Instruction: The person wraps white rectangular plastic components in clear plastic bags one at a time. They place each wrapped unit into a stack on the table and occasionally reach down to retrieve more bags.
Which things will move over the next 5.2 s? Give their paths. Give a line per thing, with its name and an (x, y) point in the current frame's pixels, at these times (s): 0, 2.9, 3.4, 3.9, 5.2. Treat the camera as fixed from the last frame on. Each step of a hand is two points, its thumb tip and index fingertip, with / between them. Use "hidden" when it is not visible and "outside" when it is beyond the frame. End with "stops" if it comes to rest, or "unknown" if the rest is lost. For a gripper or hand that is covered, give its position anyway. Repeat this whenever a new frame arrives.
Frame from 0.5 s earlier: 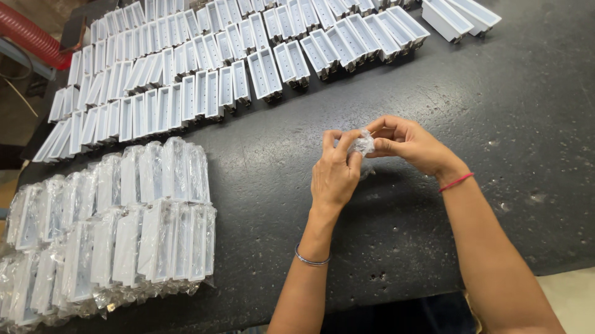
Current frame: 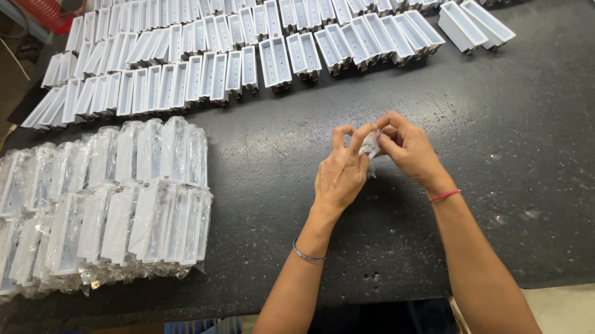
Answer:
white component wrapped in clear plastic: (371, 146) (13, 215) (17, 214) hidden hidden
pair of white rectangular components: (476, 25) hidden hidden hidden (450, 19)
left hand: (361, 154)/(368, 126) (45, 212)/(27, 201) (41, 214)/(40, 196) (44, 205)/(38, 184) (342, 121)/(345, 118)

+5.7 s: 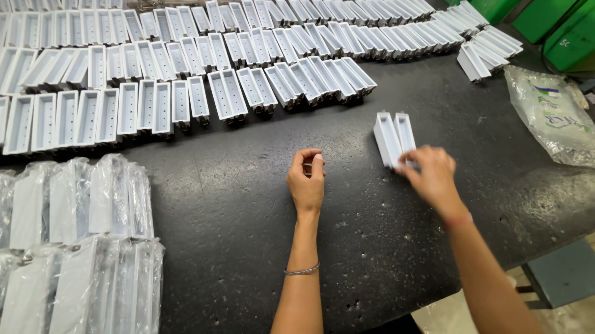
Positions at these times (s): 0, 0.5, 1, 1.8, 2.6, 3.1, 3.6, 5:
pair of white rectangular components: (394, 139) (396, 182) stops
bunch of three white rectangular components: (349, 77) (349, 77) (341, 74) (340, 162) (354, 196) (360, 192) stops
left hand: (318, 156)/(320, 153) (316, 156)/(318, 154) (312, 155)/(314, 153) (322, 158)/(311, 141) (337, 174)/(328, 159) (341, 172)/(336, 162) (343, 168)/(338, 160) (347, 166)/(337, 157)
right hand: (397, 169)/(401, 162) (362, 129)/(367, 111) (335, 103)/(339, 88) (343, 200)/(342, 189) (574, 307)/(564, 301) (464, 294)/(464, 303) (449, 289)/(447, 288) outside

